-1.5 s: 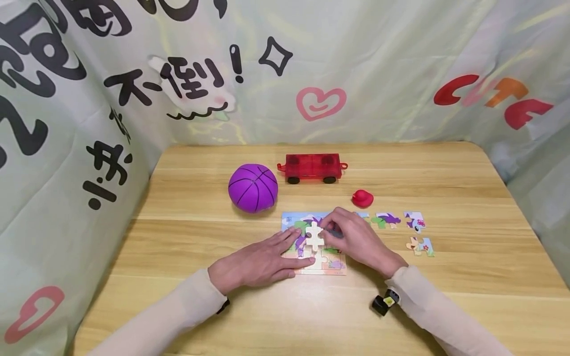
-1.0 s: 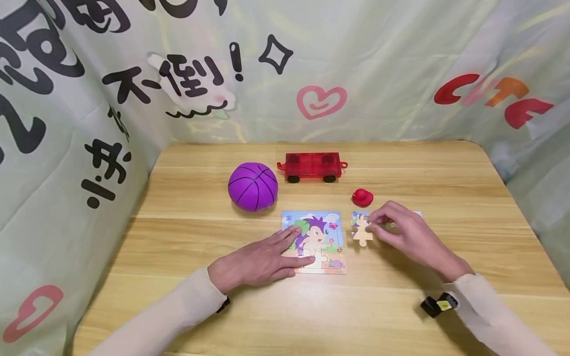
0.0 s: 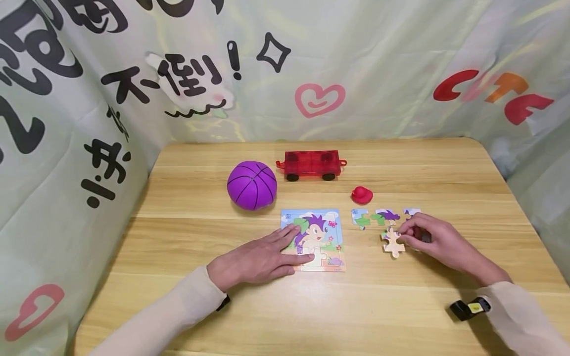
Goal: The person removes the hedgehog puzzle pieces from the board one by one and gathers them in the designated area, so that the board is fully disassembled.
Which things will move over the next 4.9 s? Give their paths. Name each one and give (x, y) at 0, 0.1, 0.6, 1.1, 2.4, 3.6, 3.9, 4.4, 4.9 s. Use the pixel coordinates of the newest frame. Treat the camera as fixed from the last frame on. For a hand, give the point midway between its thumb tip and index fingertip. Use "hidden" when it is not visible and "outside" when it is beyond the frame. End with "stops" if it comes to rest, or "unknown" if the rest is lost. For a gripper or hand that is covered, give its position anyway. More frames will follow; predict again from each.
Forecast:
right hand: (407, 240) (405, 240) (402, 239) (404, 238) (406, 236) (328, 242) (311, 239) (309, 240) (321, 236)

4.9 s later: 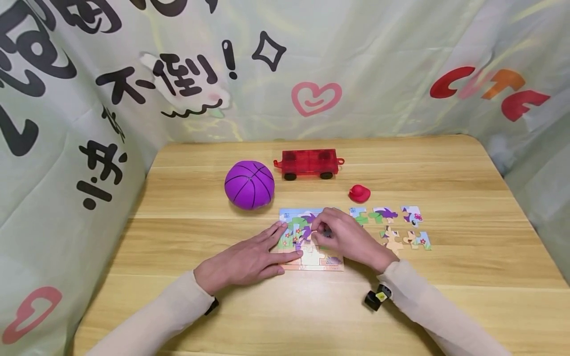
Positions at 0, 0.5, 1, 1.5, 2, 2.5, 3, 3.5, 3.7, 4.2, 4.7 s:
puzzle piece with purple spines and flower: (302, 234) (334, 227) (365, 227) (363, 242) (363, 243) (363, 242) hidden hidden hidden hidden hidden
right hand: (318, 235) (353, 230) (382, 232) (380, 244) (381, 246) (376, 243) (346, 245) (335, 253) (334, 254) stops

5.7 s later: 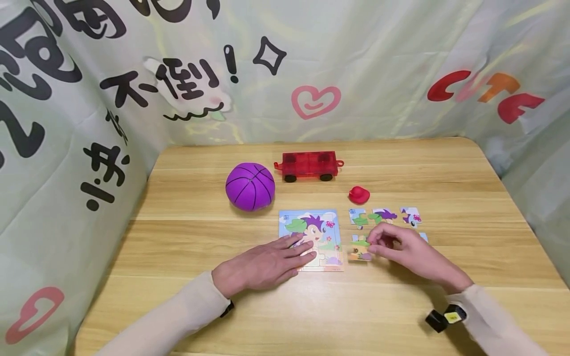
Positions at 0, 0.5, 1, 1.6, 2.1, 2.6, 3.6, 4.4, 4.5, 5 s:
green and orange corner puzzle piece with purple rock: (359, 251) (403, 259) (427, 272) stops
right hand: (375, 249) (419, 256) (444, 268) (442, 266) (439, 267) (410, 252) (328, 257) stops

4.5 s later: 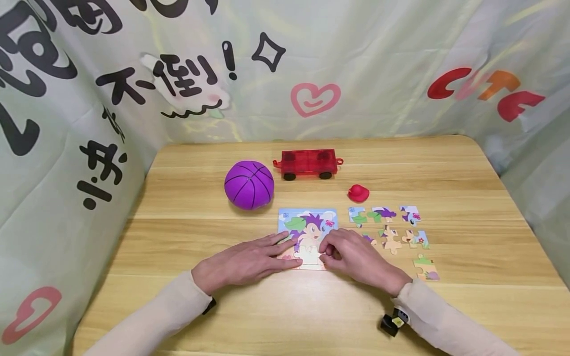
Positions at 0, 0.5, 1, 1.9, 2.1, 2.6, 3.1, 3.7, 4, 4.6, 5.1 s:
cream hedgehog body puzzle piece: (309, 256) (310, 254) (310, 252) (356, 246) (371, 247) (395, 253) (396, 271) stops
right hand: (327, 258) (325, 258) (326, 256) (376, 251) (391, 252) (417, 259) (417, 274) stops

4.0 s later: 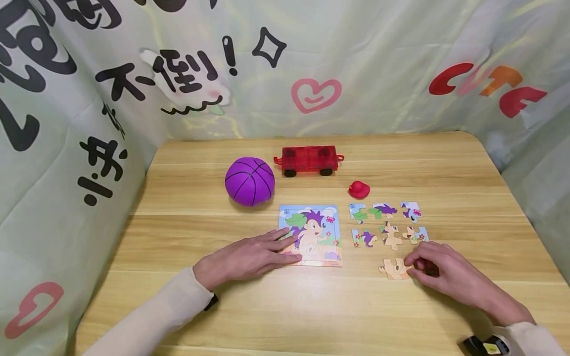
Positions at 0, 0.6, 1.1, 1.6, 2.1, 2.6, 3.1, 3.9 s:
orange corner puzzle piece with red fruit: (289, 253) (289, 253) (289, 253) (289, 253) (289, 253) (289, 253) (289, 253) (312, 241)
right hand: (414, 272) (418, 274) (417, 274) (409, 260) (354, 247) (312, 250) (301, 246) (325, 239)

